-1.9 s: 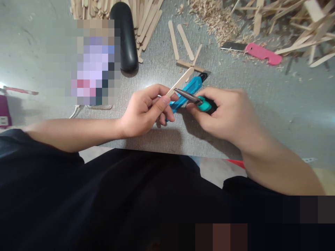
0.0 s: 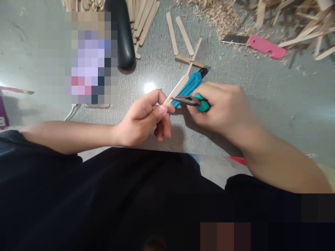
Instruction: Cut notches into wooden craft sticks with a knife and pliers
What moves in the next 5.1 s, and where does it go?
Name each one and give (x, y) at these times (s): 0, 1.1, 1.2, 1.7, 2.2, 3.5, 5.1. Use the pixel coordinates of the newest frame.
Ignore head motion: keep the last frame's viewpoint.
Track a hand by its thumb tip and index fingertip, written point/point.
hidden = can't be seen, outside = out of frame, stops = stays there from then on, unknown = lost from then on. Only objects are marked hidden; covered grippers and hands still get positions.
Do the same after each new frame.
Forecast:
notched wooden craft stick: (173, 95) (174, 102) (173, 105) (173, 103) (166, 96) (181, 101) (182, 107)
needle-nose pliers with teal and black handles: (198, 102) (199, 102) (197, 105) (202, 103) (200, 100) (210, 106) (210, 107)
left hand: (180, 105)/(166, 113) (187, 111)/(167, 116) (186, 115)/(167, 117) (183, 106)/(165, 113) (185, 104)/(167, 112) (194, 98)/(174, 112) (192, 113)/(169, 112)
right hand: (189, 107)/(197, 108) (189, 98)/(191, 101) (184, 105)/(189, 106) (193, 109)/(194, 106) (193, 97)/(196, 97) (192, 116)/(187, 111) (198, 115)/(183, 109)

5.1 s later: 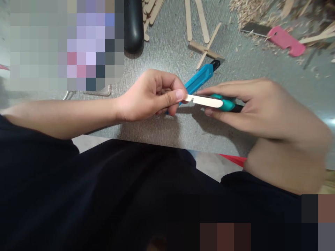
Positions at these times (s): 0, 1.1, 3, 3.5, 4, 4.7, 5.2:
notched wooden craft stick: (194, 99) (190, 104) (195, 100) (193, 106) (191, 109) (191, 84) (186, 74)
needle-nose pliers with teal and black handles: (220, 102) (217, 111) (219, 109) (220, 112) (219, 114) (219, 95) (238, 83)
left hand: (209, 105)/(177, 105) (213, 102)/(175, 109) (211, 113)/(183, 118) (211, 118)/(178, 119) (197, 118)/(175, 123) (206, 87)/(175, 110) (183, 80)/(169, 105)
right hand: (205, 111)/(190, 102) (199, 115)/(202, 123) (200, 116)/(190, 113) (202, 118)/(193, 117) (205, 121)/(205, 123) (213, 100)/(210, 102) (223, 94)/(230, 98)

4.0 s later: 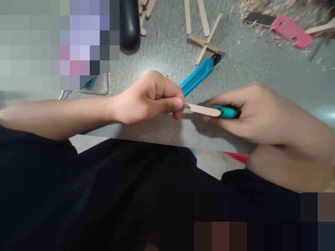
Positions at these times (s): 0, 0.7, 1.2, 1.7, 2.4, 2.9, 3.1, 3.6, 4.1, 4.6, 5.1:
notched wooden craft stick: (191, 107) (190, 79) (185, 69) (188, 73) (186, 70) (191, 92) (191, 88) (192, 86) (191, 91) (184, 101) (184, 78)
needle-nose pliers with teal and black handles: (220, 111) (220, 91) (240, 78) (216, 89) (219, 88) (218, 101) (219, 101) (220, 100) (208, 110) (208, 119) (220, 85)
left hand: (197, 116)/(174, 121) (206, 82)/(174, 108) (181, 75)/(168, 102) (204, 73)/(175, 99) (195, 71)/(174, 96) (210, 103)/(181, 108) (201, 104)/(182, 109) (212, 92)/(179, 110) (200, 93)/(173, 110) (179, 101)/(176, 113) (181, 83)/(170, 106)
right hand: (205, 118)/(206, 121) (213, 96)/(210, 99) (224, 90)/(231, 94) (214, 94)/(205, 92) (214, 95)/(204, 93) (202, 107)/(198, 108) unknown

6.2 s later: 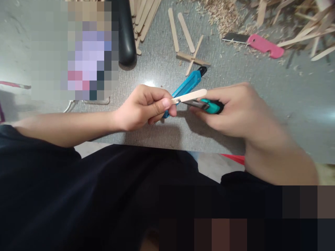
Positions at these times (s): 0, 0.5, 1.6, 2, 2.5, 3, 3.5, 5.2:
notched wooden craft stick: (181, 99) (174, 84) (181, 95) (183, 103) (183, 102) (182, 102) (181, 106) (182, 98)
needle-nose pliers with teal and black handles: hidden (210, 87) (207, 102) (209, 103) (211, 106) (210, 108) (210, 111) hidden
left hand: (185, 111)/(172, 119) (185, 91)/(166, 110) (188, 108)/(175, 118) (190, 110)/(175, 120) (194, 109)/(173, 119) (189, 110)/(173, 117) (192, 111)/(171, 119) (192, 92)/(169, 106)

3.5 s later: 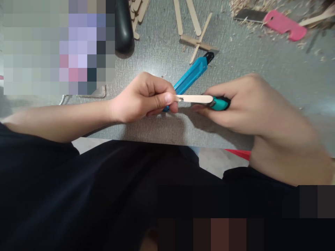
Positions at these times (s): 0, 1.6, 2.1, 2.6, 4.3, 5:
notched wooden craft stick: (183, 98) (185, 88) (185, 86) (184, 81) (182, 83) (181, 80)
needle-nose pliers with teal and black handles: (215, 103) hidden (216, 95) (214, 94) (213, 88) (216, 87)
left hand: (196, 103)/(172, 113) (197, 81)/(170, 98) (199, 82)/(171, 96) (202, 72)/(172, 93) (195, 77)/(174, 90) (192, 69)/(171, 91)

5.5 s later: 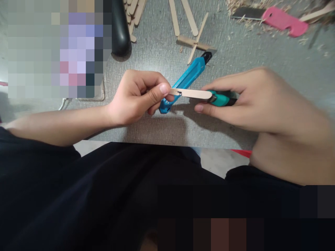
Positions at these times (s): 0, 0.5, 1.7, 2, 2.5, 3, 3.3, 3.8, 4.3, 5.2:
notched wooden craft stick: (181, 92) (182, 97) (182, 98) (181, 108) (179, 106) (179, 94) (177, 81) (180, 86) (180, 102) (169, 77)
needle-nose pliers with teal and black handles: (215, 98) (215, 104) (214, 108) (213, 112) (210, 112) (211, 101) (212, 93) (213, 93) (209, 92) (202, 91)
left hand: (199, 79)/(169, 102) (196, 92)/(167, 107) (183, 102)/(170, 112) (177, 104)/(167, 118) (178, 105)/(163, 116) (190, 101)/(161, 115) (183, 95)/(163, 110) (186, 101)/(161, 115) (189, 116)/(158, 122) (182, 92)/(153, 111)
right hand: (196, 110)/(203, 112) (189, 114)/(195, 113) (188, 122)/(198, 124) (191, 124)/(191, 123) (187, 120)/(192, 123) unknown

